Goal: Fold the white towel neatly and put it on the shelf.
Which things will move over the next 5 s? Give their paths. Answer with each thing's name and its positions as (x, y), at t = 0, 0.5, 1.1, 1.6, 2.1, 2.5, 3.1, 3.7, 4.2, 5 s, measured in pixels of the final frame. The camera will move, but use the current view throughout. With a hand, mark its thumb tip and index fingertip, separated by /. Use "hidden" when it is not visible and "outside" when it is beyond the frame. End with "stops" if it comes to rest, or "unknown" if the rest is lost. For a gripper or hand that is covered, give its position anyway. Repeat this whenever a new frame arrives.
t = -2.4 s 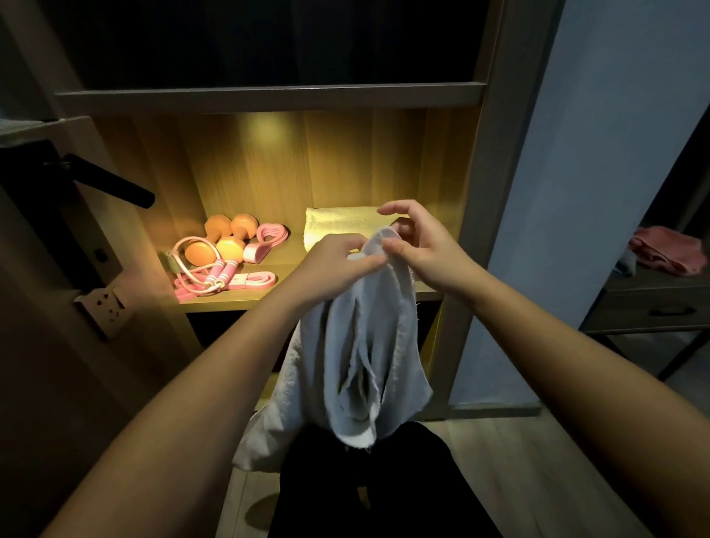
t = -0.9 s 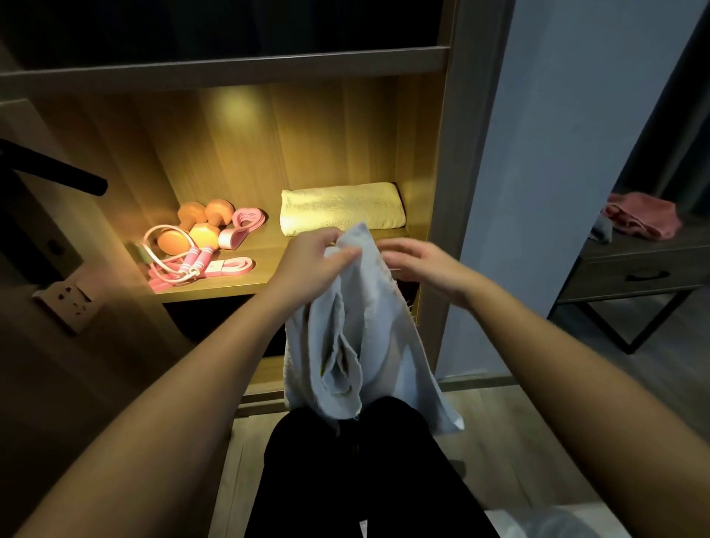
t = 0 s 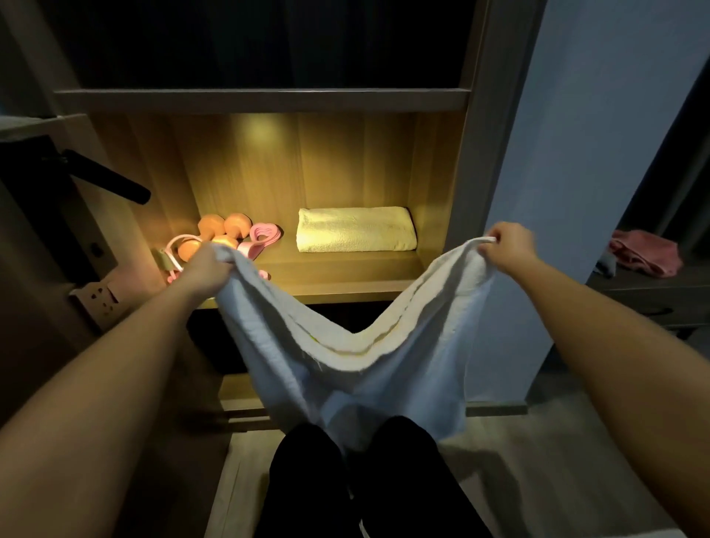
white towel: (355, 372) (357, 320) (355, 357) (375, 439) (368, 441) (365, 453) (389, 462) (384, 469) (382, 474) (384, 392)
left hand: (231, 265)/(239, 265) (153, 248)/(146, 248) (190, 175)/(206, 191) (381, 263)/(384, 248) (367, 306)/(337, 284) (320, 386)/(323, 381) (347, 525)/(359, 508) outside/(336, 511) outside (270, 439)/(270, 433)
right hand: (484, 244)/(483, 245) (548, 225)/(557, 229) (489, 142)/(483, 149) (387, 269)/(369, 257) (369, 304)/(350, 289) (379, 324)/(372, 314) (438, 339)/(432, 331) (433, 349)/(430, 340) (422, 352)/(421, 340) (453, 273)/(452, 264)

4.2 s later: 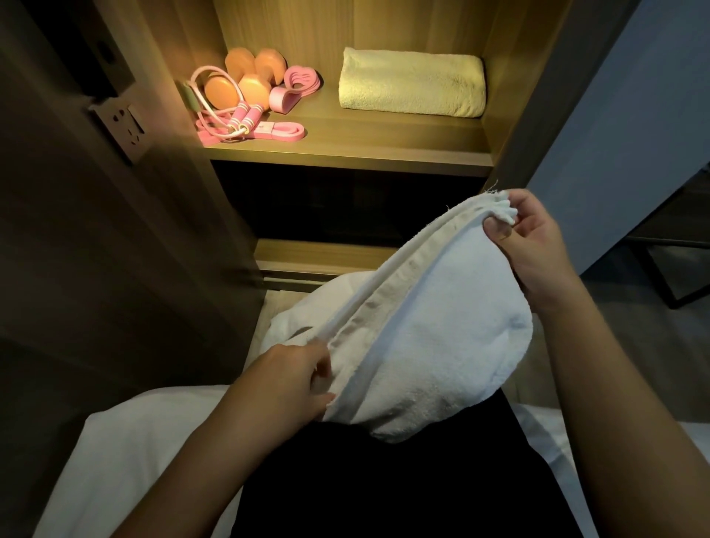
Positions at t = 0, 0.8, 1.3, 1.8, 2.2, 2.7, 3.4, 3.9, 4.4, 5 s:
white towel: (416, 327) (437, 243) (446, 222) (439, 217) (441, 217) (446, 216) (463, 64) (403, 80) (418, 96) (416, 105)
left hand: (339, 385)/(337, 370) (307, 269)/(306, 269) (321, 271)/(329, 266) (298, 229)/(303, 245) (293, 248)/(294, 254) (325, 249)/(322, 257) outside outside outside outside
right hand: (485, 212)/(486, 199) (563, 101)/(561, 93) (574, 59)/(563, 54) (578, 69)/(565, 64) (580, 69)/(565, 62) (575, 48)/(567, 49) outside outside outside outside

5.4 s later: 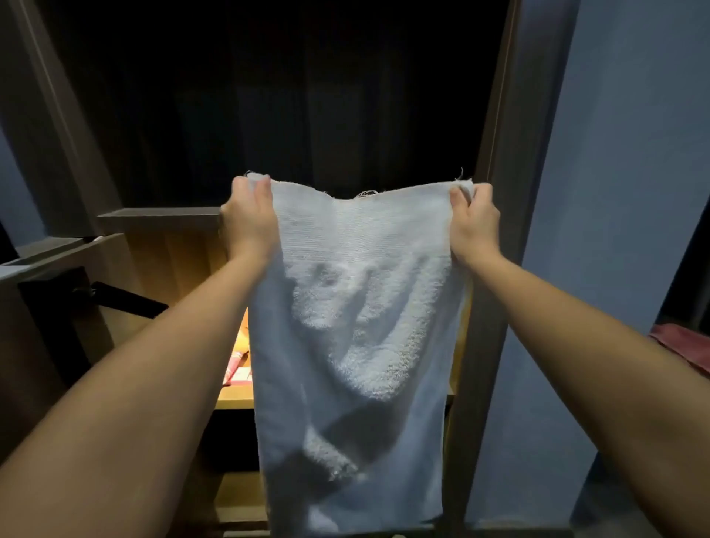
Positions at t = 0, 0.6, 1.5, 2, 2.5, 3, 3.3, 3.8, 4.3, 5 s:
white towel: (355, 355) (355, 305) (363, 359) outside hidden outside outside outside outside outside
left hand: (259, 179)/(257, 196) (251, 154)/(251, 175) (251, 238)/(255, 254) (147, 509)/(176, 507) unknown
right hand: (459, 189)/(463, 202) (454, 152)/(458, 166) (463, 231)/(470, 247) (544, 477)/(530, 460) unknown

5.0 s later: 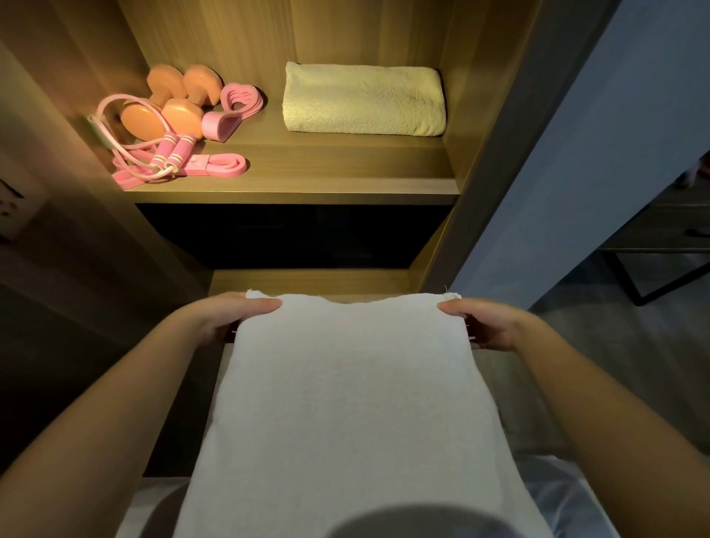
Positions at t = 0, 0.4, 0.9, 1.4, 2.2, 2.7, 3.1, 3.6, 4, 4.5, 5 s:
white towel: (357, 422) (351, 397) (352, 381) (355, 380) (372, 212) (375, 311) (377, 397) (361, 446) (355, 442) (354, 428) (354, 407)
left hand: (280, 306)/(273, 318) (307, 305)/(292, 320) (298, 306)/(281, 320) (284, 284)/(275, 279) (157, 93)/(125, 47) (126, 137)/(139, 121) (48, 151)/(89, 187) (245, 302)/(235, 312) (249, 319)/(241, 334) (242, 346)/(238, 367) (236, 338)/(238, 358)
right hand: (436, 312)/(437, 316) (414, 307)/(411, 320) (412, 304)/(413, 316) (435, 286)/(436, 289) (613, 94)/(640, 73) (685, 101)/(645, 113) outside/(680, 170) (453, 305)/(459, 315) (450, 309)/(448, 327) (454, 338)/(449, 360) (458, 331)/(455, 351)

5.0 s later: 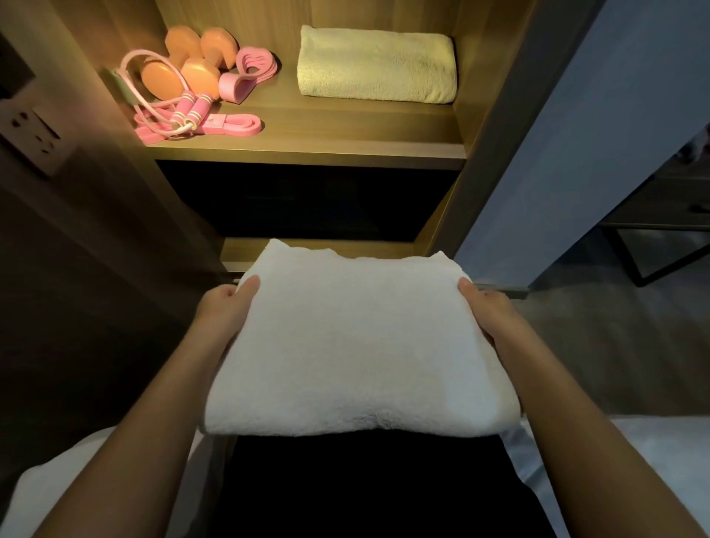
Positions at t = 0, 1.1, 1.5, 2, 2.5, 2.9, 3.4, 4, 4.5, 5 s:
white towel: (361, 344) (361, 342) (362, 343) (362, 340) (360, 340) (359, 358) (359, 363) (359, 387) (364, 384) (363, 381)
left hand: (253, 278)/(254, 298) (226, 372)/(234, 378) (232, 401)/(239, 384) (235, 364)/(245, 356) (229, 379)/(239, 386) (229, 391)/(228, 407) (234, 378)/(228, 392) (230, 386)/(230, 402) (245, 330)/(243, 359) (257, 292)/(250, 315)
right hand: (460, 277)/(456, 299) (488, 370)/(480, 373) (504, 400)/(488, 395) (501, 383)/(491, 381) (498, 379)/(484, 373) (507, 403)/(487, 412) (483, 379)/(487, 393) (481, 376)/(480, 396) (476, 324)/(470, 348) (458, 286)/(460, 299)

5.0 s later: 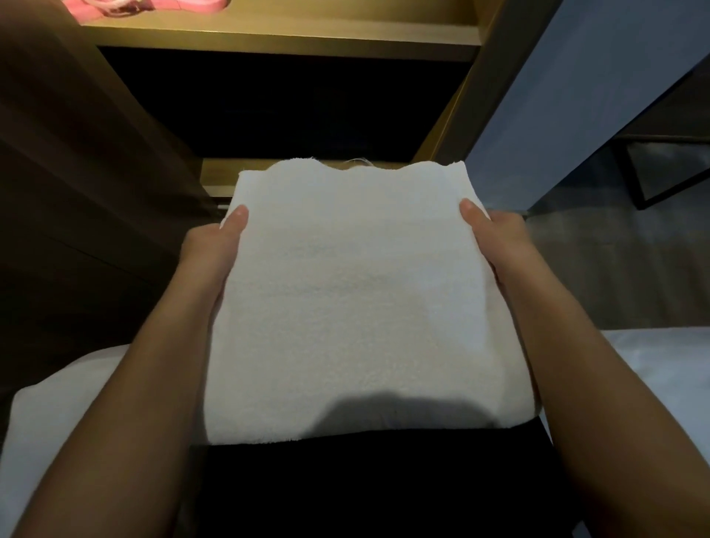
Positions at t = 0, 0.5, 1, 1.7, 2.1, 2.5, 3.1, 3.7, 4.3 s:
white towel: (361, 300) (365, 302) (363, 307) (364, 301) (363, 299) (363, 299) (363, 305) (356, 271) (358, 279)
left hand: (240, 207)/(235, 234) (251, 177)/(244, 187) (253, 176)/(243, 186) (309, 191)/(292, 164) (363, 249)/(350, 203) (283, 248)/(262, 207) (308, 309)/(267, 254) (244, 242)/(214, 228) (347, 340)/(340, 279)
right hand: (465, 197)/(465, 214) (467, 173)/(470, 191) (452, 178)/(458, 192) (391, 191)/(404, 166) (377, 244)/(389, 197) (442, 242)/(458, 209) (434, 312)/(474, 257) (463, 238)/(486, 219) (415, 318)/(413, 270)

